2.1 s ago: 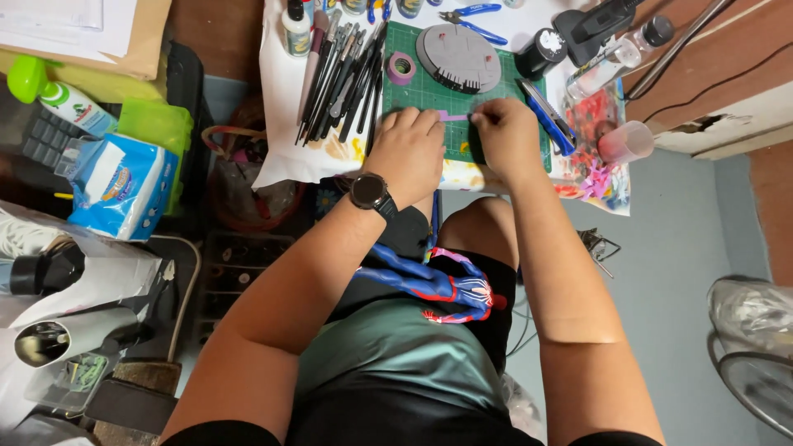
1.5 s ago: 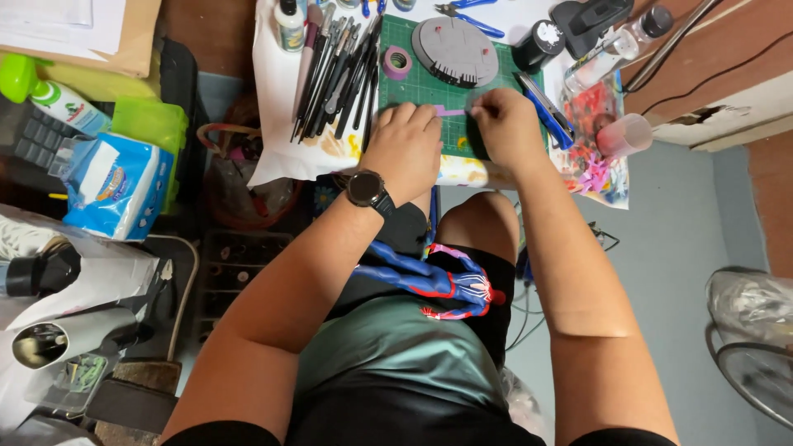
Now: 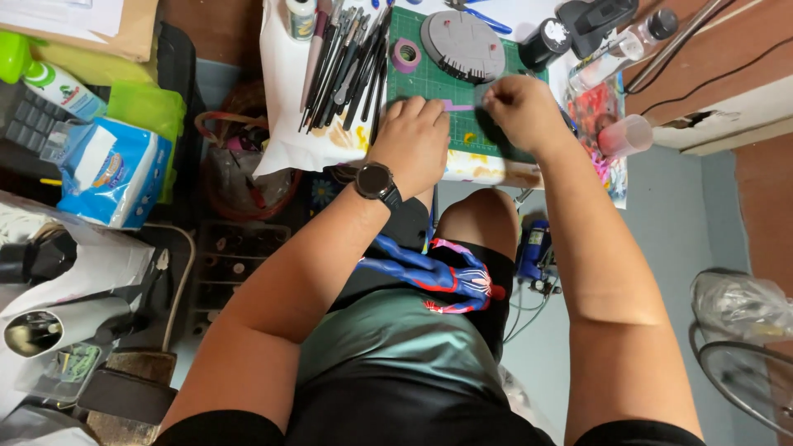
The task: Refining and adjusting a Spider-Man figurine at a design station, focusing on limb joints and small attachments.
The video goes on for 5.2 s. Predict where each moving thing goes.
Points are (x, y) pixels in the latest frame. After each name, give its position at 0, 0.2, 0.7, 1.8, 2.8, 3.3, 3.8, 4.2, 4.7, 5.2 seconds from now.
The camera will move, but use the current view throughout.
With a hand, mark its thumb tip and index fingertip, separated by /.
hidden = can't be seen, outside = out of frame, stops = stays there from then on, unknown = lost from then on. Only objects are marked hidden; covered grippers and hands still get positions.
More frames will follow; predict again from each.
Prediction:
left hand: (444, 133)/(441, 130) (444, 136)/(443, 129) (439, 135)/(440, 131) (444, 133)/(441, 125) (448, 133)/(444, 123) (449, 133)/(444, 121) (446, 134)/(445, 120) (458, 107)/(467, 109) (468, 106)/(469, 107) (458, 103)/(469, 106)
right hand: (490, 97)/(491, 107) (485, 107)/(484, 113) (482, 110)/(486, 106) (475, 107)/(476, 104) (487, 98)/(489, 100) (475, 105)/(481, 104) (483, 98)/(482, 95) (512, 91)/(503, 91) (517, 95)/(513, 99) (520, 93)/(516, 100)

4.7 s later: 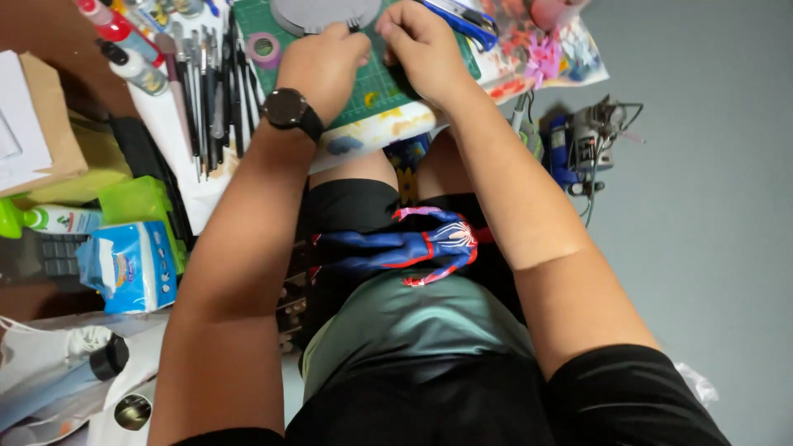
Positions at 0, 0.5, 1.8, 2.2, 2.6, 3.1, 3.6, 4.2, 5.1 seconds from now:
small strip of purple masking tape: hidden hidden (359, 51) (449, 218) (460, 273) (443, 272) (437, 265) stops
left hand: (353, 62)/(354, 62) (339, 65)/(352, 62) (316, 72)/(332, 54) (387, 216)/(389, 213) (425, 280)/(422, 265) (432, 262)/(431, 266) (423, 256)/(422, 262) (427, 258)/(424, 264) (387, 291)/(393, 265)
right hand: (385, 25)/(383, 32) (383, 23)/(382, 34) (377, 41)/(387, 54) (458, 216)/(465, 222) (468, 275)/(473, 281) (451, 272)/(460, 279) (450, 265)/(459, 272) (443, 263)/(449, 268) (443, 262)/(443, 249)

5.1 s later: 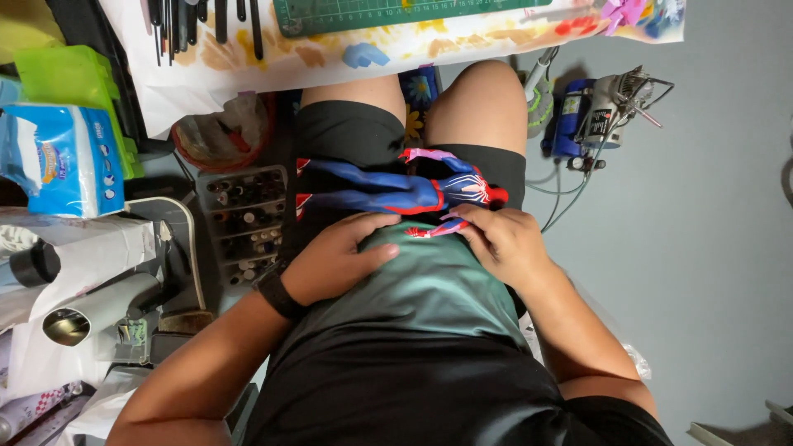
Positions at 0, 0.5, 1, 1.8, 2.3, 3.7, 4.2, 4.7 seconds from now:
red and blue Spider-Man figurine: (419, 195) (447, 189) (442, 192) (441, 189) (438, 188) (426, 180) stops
small strip of purple masking tape: (452, 223) (480, 235) (478, 239) (478, 242) (469, 244) (452, 230) (461, 223) hidden
left hand: (391, 247)/(399, 218) (456, 240)/(466, 236) (468, 238)/(469, 270) (458, 209)/(450, 189) (452, 206)/(456, 188) (455, 196)/(445, 178) (449, 192)/(440, 172) (449, 196)/(441, 182)
right hand: (456, 224)/(460, 210) (496, 236)/(497, 231) (496, 247)/(494, 240) (498, 252)/(493, 241) (488, 253)/(483, 240) (464, 226)/(470, 241) (472, 219)/(473, 235) (454, 225)/(468, 242)

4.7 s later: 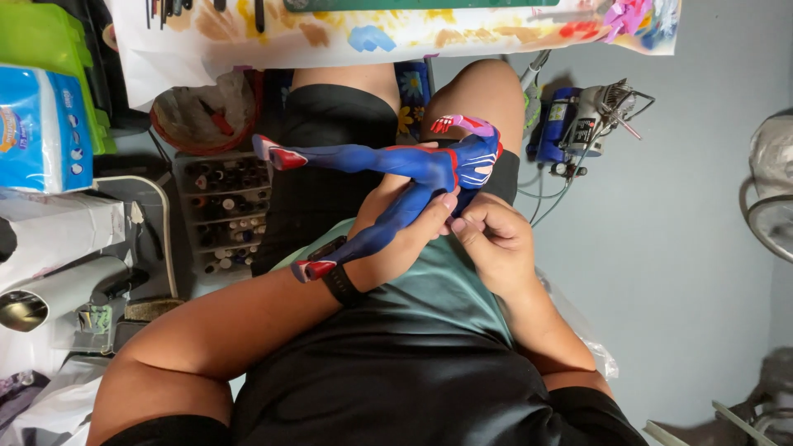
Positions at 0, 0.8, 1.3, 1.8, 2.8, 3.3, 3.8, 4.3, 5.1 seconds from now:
left hand: (454, 188)/(445, 174) (444, 198)/(433, 158) (447, 199)/(439, 162) (448, 200)/(439, 162) (446, 187)/(439, 166) (454, 192)/(447, 172) (453, 198)/(446, 165) (449, 195)/(443, 149) (444, 216)/(436, 149)

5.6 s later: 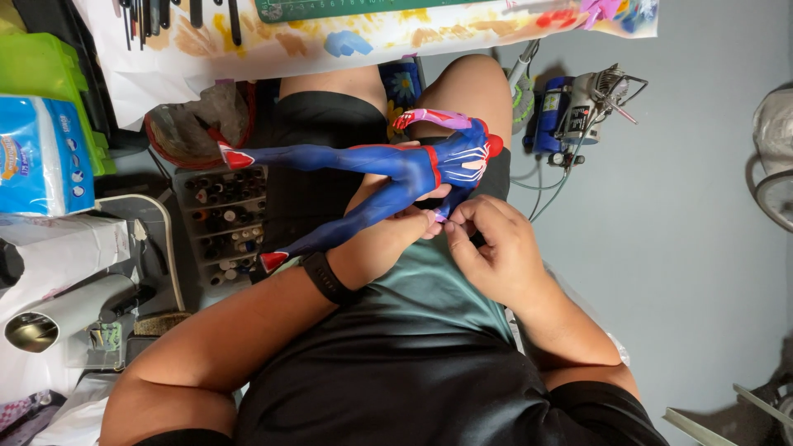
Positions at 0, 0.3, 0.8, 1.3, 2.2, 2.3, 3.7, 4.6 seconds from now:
left hand: (430, 214)/(421, 151) (431, 214)/(419, 151) (431, 212)/(421, 152) (433, 208)/(438, 171) (440, 210)/(438, 168) (441, 211)/(438, 172) (441, 212)/(446, 206) (438, 213)/(446, 208)
right hand: (449, 219)/(454, 223) (450, 217)/(456, 223) (449, 216)/(456, 227) (449, 213)/(465, 236) (447, 215)/(474, 244) (448, 216)/(477, 248) (451, 225)/(461, 229) (445, 225)/(459, 220)

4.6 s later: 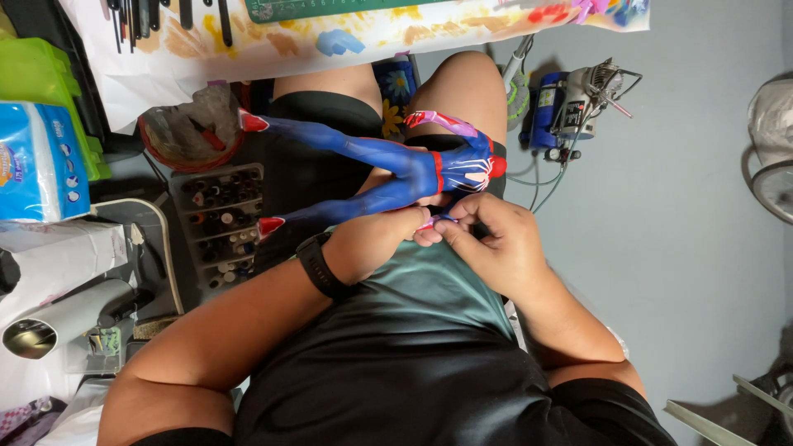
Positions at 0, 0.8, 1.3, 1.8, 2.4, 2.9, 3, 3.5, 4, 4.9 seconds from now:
small strip of purple masking tape: (432, 221) hidden hidden (442, 221) (443, 217) (442, 220) (442, 221) (442, 224) (447, 224) (458, 225)
left hand: (434, 209)/(441, 204) (446, 195)/(452, 198) (441, 183)/(447, 188) (433, 180)/(432, 171) (426, 172)/(423, 160) (429, 175)/(441, 178) (430, 177)/(440, 176) (431, 181)/(435, 175) (431, 183)/(436, 173) (452, 193)/(468, 184)
right hand: (441, 222)/(455, 217) (433, 219)/(452, 215) (453, 227)/(432, 219) (461, 220)/(455, 208) (466, 213)/(450, 204) (452, 237)/(433, 223) (452, 236)/(429, 222) (490, 237)/(467, 222) (472, 244)/(443, 216) (520, 167)/(509, 125)

